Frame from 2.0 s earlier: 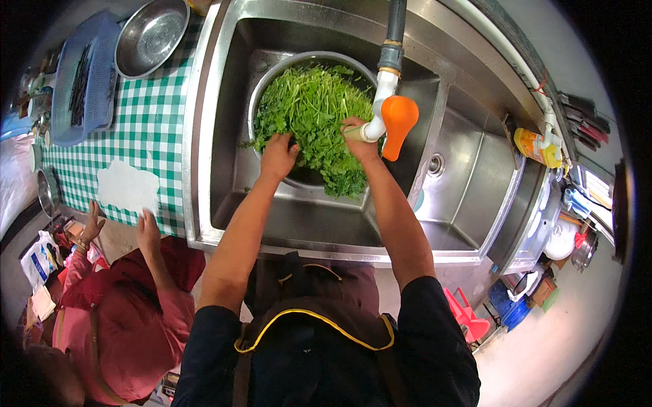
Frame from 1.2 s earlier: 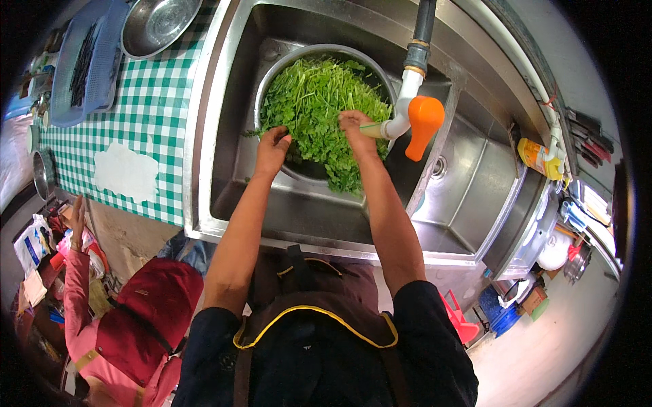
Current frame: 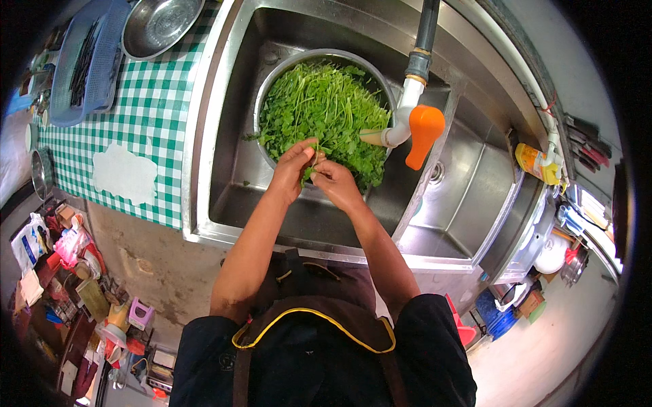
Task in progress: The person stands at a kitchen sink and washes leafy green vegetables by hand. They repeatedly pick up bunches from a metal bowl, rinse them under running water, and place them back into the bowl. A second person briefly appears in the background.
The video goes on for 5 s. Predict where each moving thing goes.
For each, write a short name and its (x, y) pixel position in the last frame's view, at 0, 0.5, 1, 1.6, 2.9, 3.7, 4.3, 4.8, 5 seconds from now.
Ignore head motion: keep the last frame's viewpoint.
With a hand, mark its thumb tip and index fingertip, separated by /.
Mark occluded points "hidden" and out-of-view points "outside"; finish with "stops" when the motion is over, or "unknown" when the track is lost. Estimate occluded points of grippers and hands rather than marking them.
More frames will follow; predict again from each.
leafy green sprig: (312, 167) (331, 151) (343, 152) (320, 134) hidden hidden hidden hidden hidden
left hand: (311, 149)/(315, 141) (324, 145)/(321, 156) (341, 156)/(340, 152) (323, 138)/(325, 137) (353, 139)/(354, 122) (298, 146)/(296, 128) (310, 159)/(311, 139) (311, 167)/(310, 147) (309, 166)/(308, 147)
right hand: (313, 176)/(316, 175) (339, 151)/(343, 147) (354, 143)/(349, 134) (358, 143)/(353, 137) (373, 152)/(367, 148) (352, 137)/(356, 131) (336, 122)/(336, 118) (316, 125)/(318, 119) (315, 125)/(318, 122)

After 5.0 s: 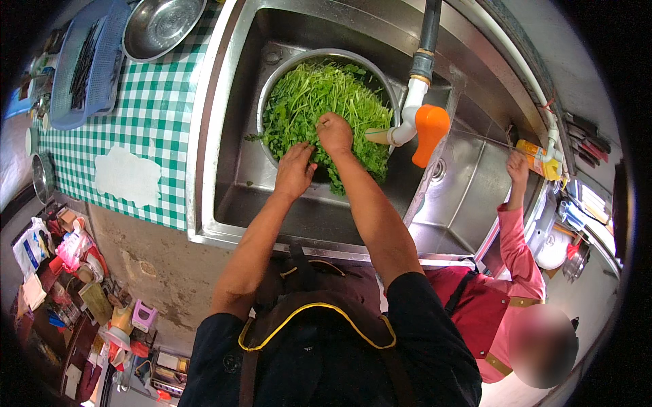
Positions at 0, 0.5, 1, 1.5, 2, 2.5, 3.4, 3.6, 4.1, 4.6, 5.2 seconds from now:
leafy green sprig: hidden (334, 135) (331, 147) (338, 150) (349, 150) hidden hidden hidden hidden hidden hidden
leafy green sprig: hidden hidden hidden hidden hidden hidden hidden hidden (343, 149) (338, 170) (364, 168)
left hand: (313, 165)/(312, 146) (299, 143)/(296, 135) (305, 122)/(328, 124) (331, 137)/(340, 136) (339, 145)/(342, 136) (298, 138)/(289, 127) (297, 133)/(298, 126) (301, 129)/(302, 121) (303, 132)/(316, 142) (322, 135)/(330, 135) (308, 127)/(309, 122)
right hand: (319, 125)/(322, 121) (341, 122)/(341, 124) (344, 139)/(342, 142) (345, 149)/(345, 148) (356, 134)/(357, 133) (320, 123)/(324, 118) (340, 124)/(342, 125) (350, 126)/(351, 127) (360, 132)/(357, 126) (351, 153)/(348, 153) (375, 151)/(371, 152)

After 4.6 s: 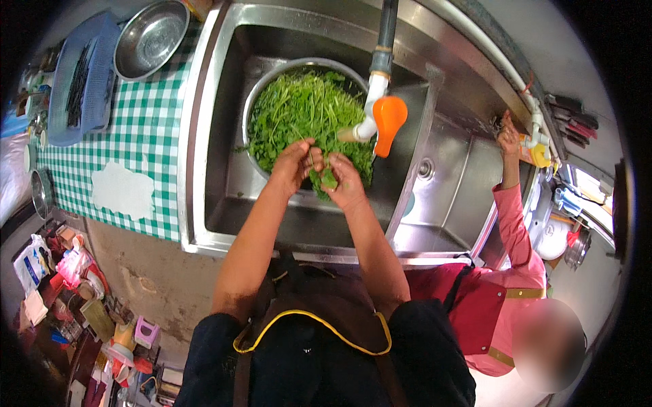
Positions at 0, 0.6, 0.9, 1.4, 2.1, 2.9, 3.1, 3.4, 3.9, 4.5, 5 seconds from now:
leafy green sprig: (322, 175) (346, 170) (347, 173) (343, 178) (297, 189) (288, 193) (291, 194) (286, 192) stops
left hand: (304, 142)/(313, 142) (290, 135)/(292, 131) (287, 124)/(288, 120) (291, 117)/(287, 107) (296, 169)/(304, 172) (286, 169)/(297, 174) (288, 172)/(300, 178) (283, 171)/(294, 176) stops
right hand: (333, 156)/(331, 157) (356, 153)/(352, 154) (356, 158)/(353, 159) (350, 164)/(348, 165) (316, 177)/(316, 173) (330, 152)/(332, 149) (324, 152)/(328, 143) (329, 148)/(330, 148) (336, 148)/(337, 145) (320, 148)/(330, 147) (337, 132)/(337, 135)

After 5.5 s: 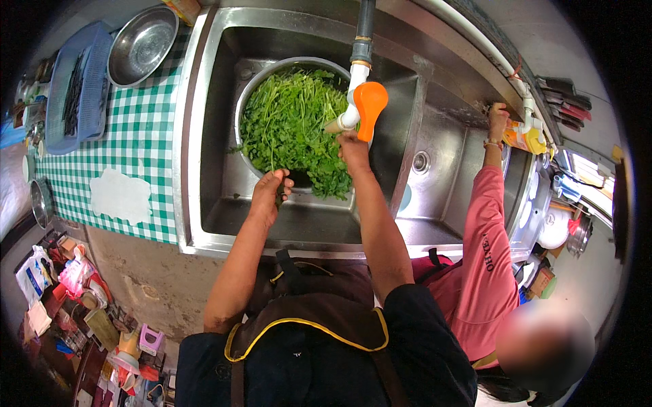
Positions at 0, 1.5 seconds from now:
right hand: (338, 137)/(339, 139) (351, 133)/(352, 133)

